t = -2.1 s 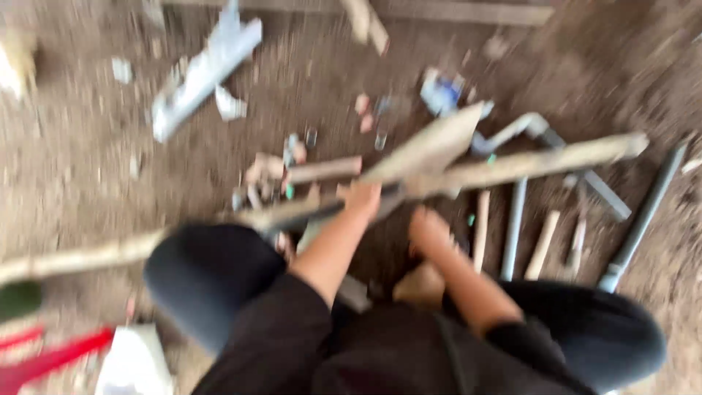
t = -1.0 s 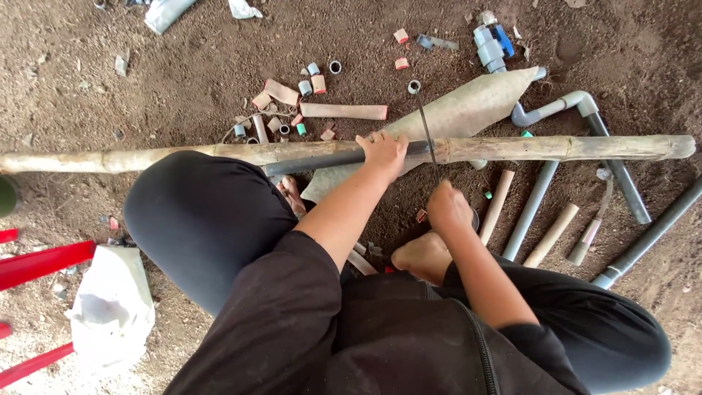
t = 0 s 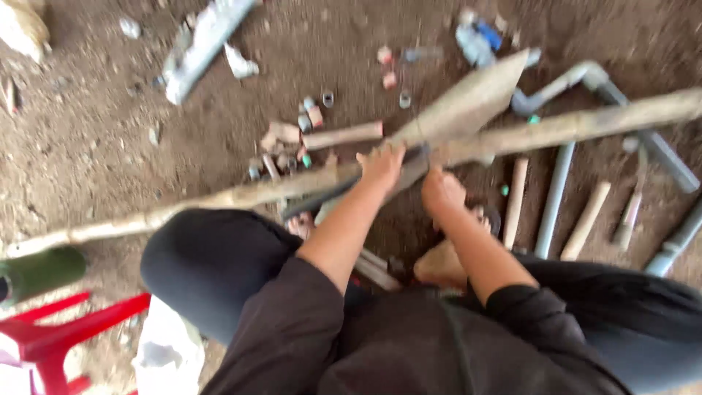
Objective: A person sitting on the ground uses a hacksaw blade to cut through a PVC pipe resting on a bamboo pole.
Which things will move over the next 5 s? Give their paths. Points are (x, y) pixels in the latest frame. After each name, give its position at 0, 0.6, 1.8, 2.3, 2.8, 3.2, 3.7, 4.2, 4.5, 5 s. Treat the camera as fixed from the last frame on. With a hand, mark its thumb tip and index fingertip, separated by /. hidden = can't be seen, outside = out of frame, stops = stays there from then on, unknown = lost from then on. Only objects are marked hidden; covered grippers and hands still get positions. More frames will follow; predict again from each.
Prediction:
dark grey PVC pipe: (351, 184) (350, 172) (339, 178) (333, 180) (332, 178) (338, 178) (338, 176) (344, 173) (337, 175) (332, 176)
hacksaw blade: (427, 154) (430, 157) (416, 169) (412, 165) (410, 156) (414, 162) (416, 164) (428, 157) (423, 158) (417, 162)
left hand: (396, 163)/(399, 145) (401, 163)/(394, 151) (392, 167)/(381, 150) (390, 169)/(384, 155) (386, 171)/(381, 154) (393, 172)/(382, 157) (393, 166)/(384, 151) (398, 168)/(392, 158) (393, 166)/(384, 151) (389, 166)/(379, 154)
right hand: (433, 176)/(436, 179) (439, 203)/(448, 206) (424, 208)/(432, 213) (425, 218)/(431, 222) (423, 200)/(428, 202) (430, 216)/(439, 221) (429, 212)/(439, 218) (439, 206)/(450, 215) (440, 205)/(449, 213) (443, 210)/(449, 218)

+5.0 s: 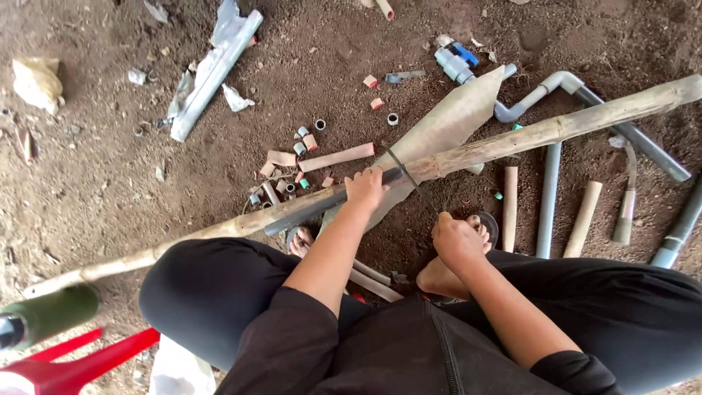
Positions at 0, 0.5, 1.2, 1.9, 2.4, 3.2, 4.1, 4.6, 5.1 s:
right hand: (443, 227)/(449, 234) (450, 232)/(450, 234) (452, 231)/(450, 232) (428, 214)/(428, 215) (426, 212)/(427, 212) (427, 210)/(428, 212) (432, 216)/(440, 221) (437, 225)/(442, 229) (437, 232)/(439, 231)

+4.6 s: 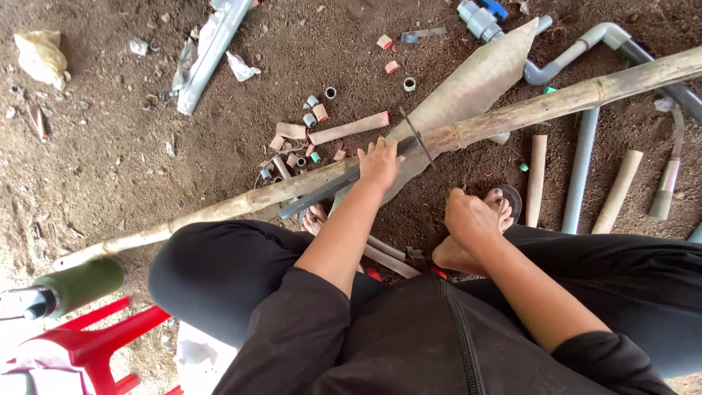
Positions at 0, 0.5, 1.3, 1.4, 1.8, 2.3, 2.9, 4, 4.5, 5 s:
dark grey PVC pipe: (350, 177) (345, 176) (348, 183) (347, 191) (345, 187) (345, 184) (346, 181) stops
hacksaw blade: (428, 154) (427, 157) (419, 143) (420, 151) (418, 155) (422, 159) (427, 164) (428, 144) (428, 155) (426, 152)
right hand: (455, 203)/(459, 207) (454, 210)/(456, 210) (430, 175)/(432, 179) (431, 184)/(438, 189) (437, 193)/(445, 200) (449, 208)/(452, 215) (451, 216)/(455, 217) (447, 196)/(458, 205) (449, 205)/(459, 213) (447, 202)/(455, 207)

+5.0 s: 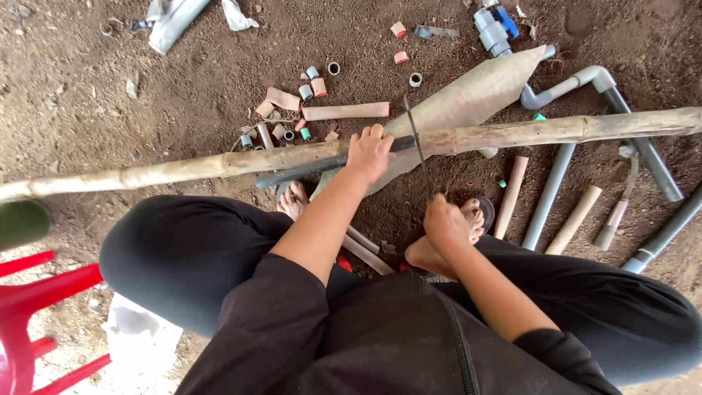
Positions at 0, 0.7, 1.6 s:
dark grey PVC pipe: (336, 162) (340, 160) (216, 99)
hacksaw blade: (419, 150) (527, 46) hidden
left hand: (393, 156)/(389, 142) (388, 151)/(386, 137) (279, 93)/(286, 61)
right hand: (431, 203)/(438, 209) (530, 85)/(522, 112) (462, 215)/(467, 221)

